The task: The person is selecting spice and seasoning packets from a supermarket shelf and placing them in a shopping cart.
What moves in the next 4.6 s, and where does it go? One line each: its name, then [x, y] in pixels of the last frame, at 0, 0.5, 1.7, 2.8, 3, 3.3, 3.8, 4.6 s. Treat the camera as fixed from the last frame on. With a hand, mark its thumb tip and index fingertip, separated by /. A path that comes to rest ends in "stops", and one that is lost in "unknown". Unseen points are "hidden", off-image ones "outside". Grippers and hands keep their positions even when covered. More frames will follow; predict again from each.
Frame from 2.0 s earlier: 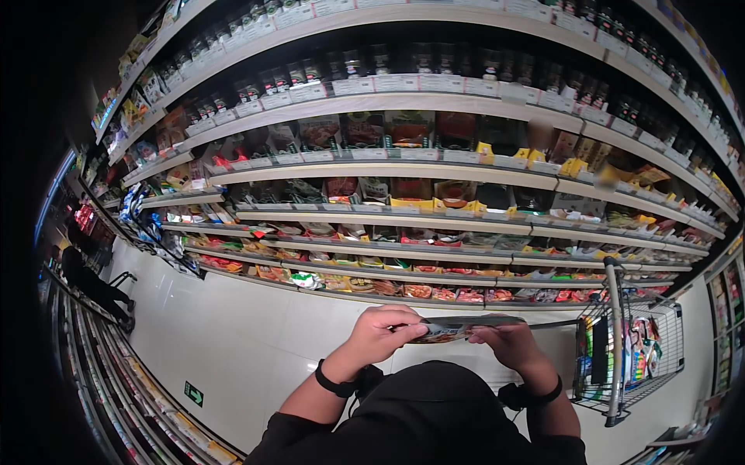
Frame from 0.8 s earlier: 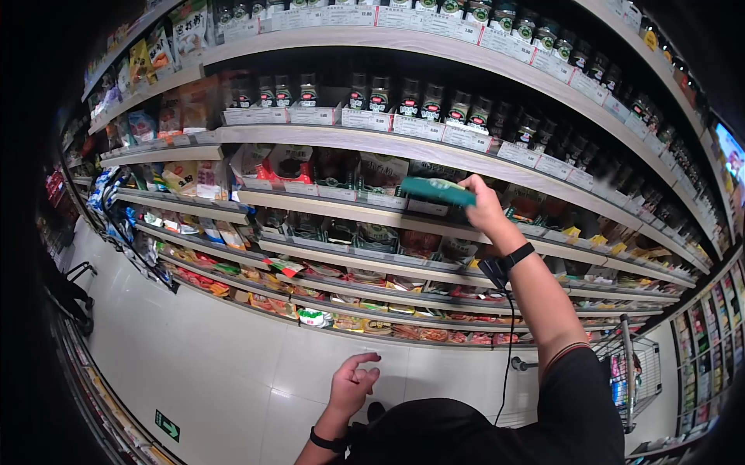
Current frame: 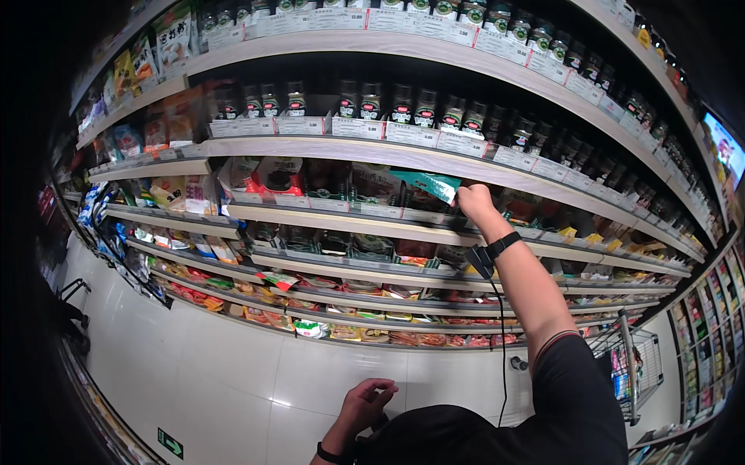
green and white seasoning pouch: [428, 192] [424, 187] [436, 298] [435, 190] [434, 193] [445, 201] [439, 197] [436, 189]
left hand: [390, 393]/[392, 386] [388, 392]/[390, 385] [400, 328]/[411, 322] [397, 349]/[404, 351] [399, 351]/[406, 353] [400, 354]/[406, 357] [404, 355]/[408, 366] [404, 364]/[407, 370]
right hand: [459, 189]/[457, 202] [455, 192]/[452, 187] [437, 319]/[437, 317] [444, 199]/[448, 198] [448, 200]/[450, 191] [460, 199]/[457, 185] [455, 186]/[452, 172] [456, 189]/[459, 178]

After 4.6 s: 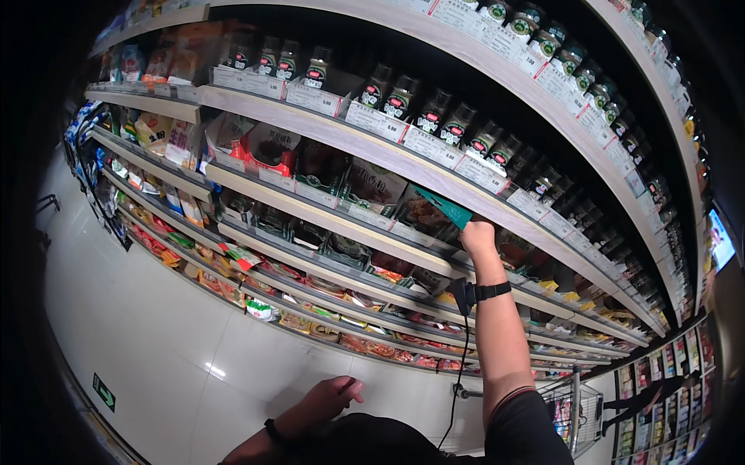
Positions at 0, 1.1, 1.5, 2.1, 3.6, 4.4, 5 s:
wire shopping cart: [568, 416] [568, 416] [568, 416] [568, 416] [609, 426] [593, 430] [590, 425]
left hand: [360, 389]/[361, 392] [354, 388]/[360, 390] [358, 384]/[364, 389] [434, 392]/[432, 396] [578, 428]/[585, 420] [579, 424]/[583, 418] [585, 428]/[591, 416]
right hand: [457, 217]/[462, 205] [468, 195]/[456, 193] [466, 197]/[458, 191] [535, 341]/[543, 325] [590, 445]/[587, 445] outside [596, 432]/[596, 434]

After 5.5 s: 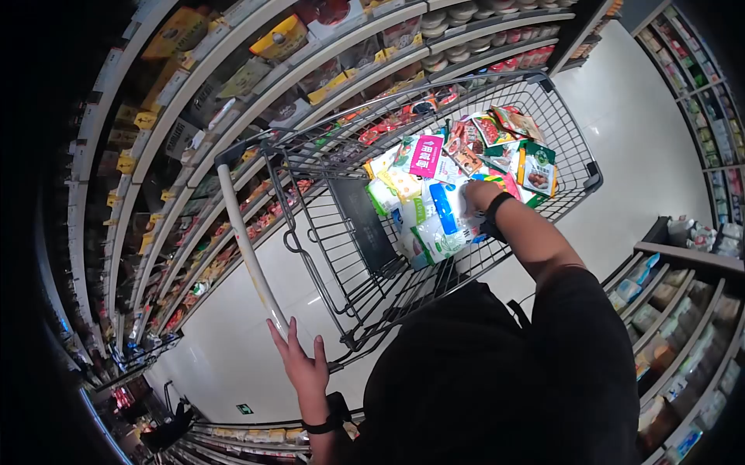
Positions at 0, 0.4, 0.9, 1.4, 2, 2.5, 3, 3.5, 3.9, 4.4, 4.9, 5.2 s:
wire shopping cart: [419, 203] [418, 204] [420, 203] [421, 201] [421, 192] [433, 181] stops
small yellow spice box: [463, 159] [463, 159] [463, 159] [463, 159] [459, 149] [325, 387] outside [204, 447] [137, 344] [81, 252] [75, 219] [82, 210]
left hand: [317, 340]/[292, 320] [315, 334]/[291, 317] [316, 335]/[293, 320] [317, 335]/[295, 319] [315, 335]/[292, 321] [309, 359]/[284, 335] [252, 453]/[249, 446] [221, 432]/[211, 426] [157, 343]/[151, 338] [101, 257]/[93, 255] [96, 217]/[88, 211] [101, 205]/[94, 200]
right hand: [467, 219]/[472, 197] [457, 232]/[449, 185] [443, 218]/[446, 195] [482, 152]/[491, 160] [459, 153]/[463, 152] [381, 224]/[383, 239] [224, 458]/[225, 447] [213, 433]/[208, 426] [155, 330]/[151, 316] [173, 264]/[181, 246] [167, 252]/[176, 244] [165, 249]/[175, 242]

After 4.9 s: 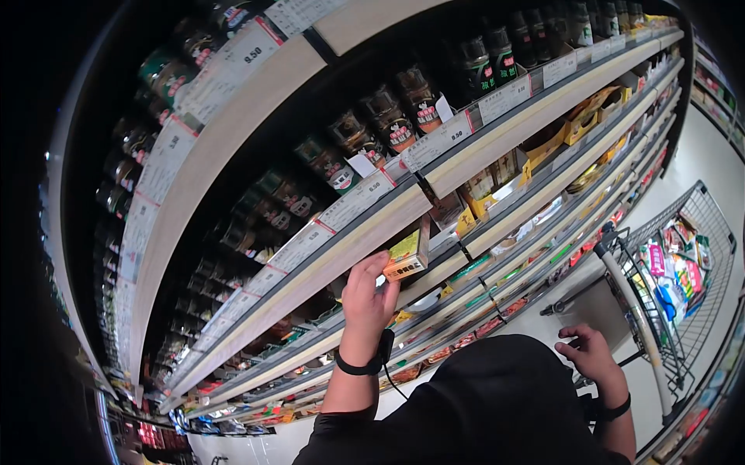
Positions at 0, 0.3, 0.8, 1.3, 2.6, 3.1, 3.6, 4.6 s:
wire shopping cart: [673, 279] [673, 279] [673, 279] [673, 279] [673, 279] [674, 277] [675, 294] [670, 301]
left hand: [392, 276]/[386, 257] [393, 262]/[380, 246] [395, 238]/[386, 226] [398, 228]/[388, 218] unknown
right hand: [558, 347]/[563, 337] [548, 345]/[555, 336] [556, 343]/[561, 337] [571, 339]/[575, 333] unknown

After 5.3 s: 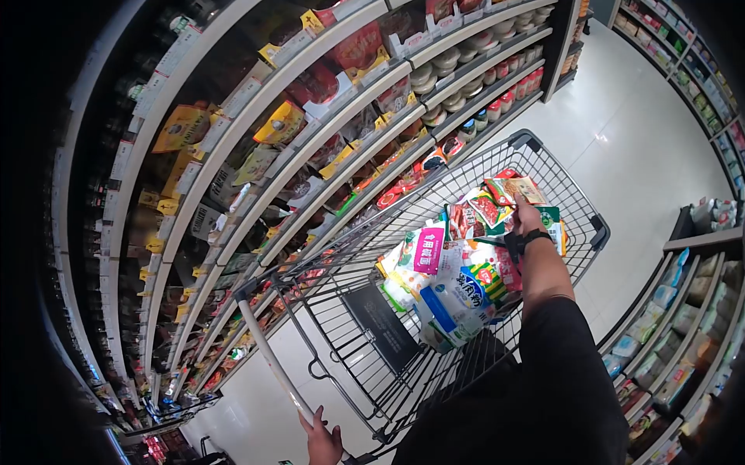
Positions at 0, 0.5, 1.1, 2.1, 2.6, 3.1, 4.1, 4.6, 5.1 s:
cream pepper-salt packet: [519, 192] [524, 187] [390, 357] outside outside [178, 431] [175, 443] [175, 439] [168, 440]
red seasoning packet: [503, 184] [511, 172] [368, 329] outside [200, 464] [179, 429] [180, 435] [178, 434] [177, 430]
left hand: [338, 432]/[320, 410] [327, 418]/[311, 395] [313, 455]/[294, 435] outside outside [186, 439]/[183, 430] [182, 443]/[183, 434] [176, 438]/[181, 433] [182, 440]/[180, 430]
right hand: [517, 193]/[514, 203] [525, 192]/[526, 190] [437, 359]/[407, 321] outside [205, 456]/[208, 456] [185, 421]/[182, 416] [174, 434]/[171, 428] [177, 430]/[175, 425] [186, 441]/[180, 430]

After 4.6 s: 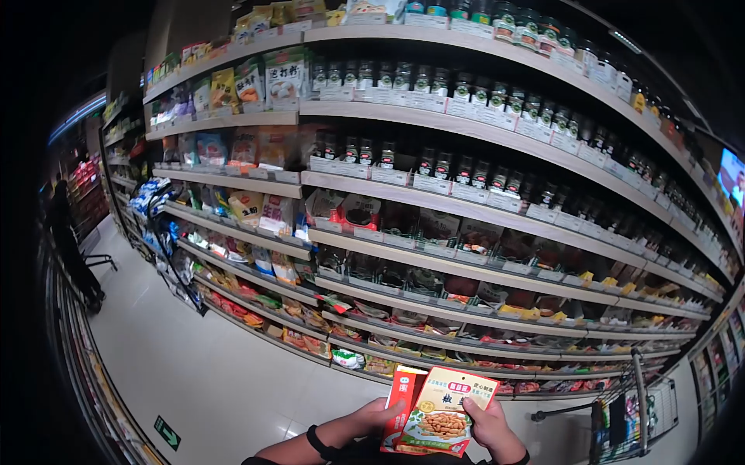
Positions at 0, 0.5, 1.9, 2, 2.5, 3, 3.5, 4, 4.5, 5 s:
wire shopping cart: [629, 416] [629, 416] [629, 416] [629, 416] [629, 416] [637, 418] [632, 418] [637, 416] [645, 412] [654, 406]
cream pepper-salt packet: [446, 414] [446, 402] [457, 383] [466, 385] [571, 407] [638, 420] [652, 418] [675, 378] [674, 362] [674, 378]
red seasoning packet: [403, 401] [401, 391] [408, 388] [424, 387] [550, 401] [628, 409] [643, 403] [666, 370] [663, 356] [666, 377]
left hand: [408, 406]/[417, 408] [419, 423]/[421, 401] [423, 419]/[429, 403] [436, 420]/[442, 400] [547, 429]/[548, 414] [627, 432]/[629, 422] [644, 418]/[642, 417] [666, 376]/[660, 381] [667, 365]/[665, 365] [672, 388]/[668, 385]
right hand: [464, 402]/[458, 391] [451, 433]/[444, 405] [459, 401]/[453, 389] [473, 403]/[462, 396] [575, 425]/[575, 411] [653, 410]/[662, 408] [648, 406]/[646, 417] [648, 418]/[650, 424] [665, 397]/[668, 405] [672, 393]/[673, 401]

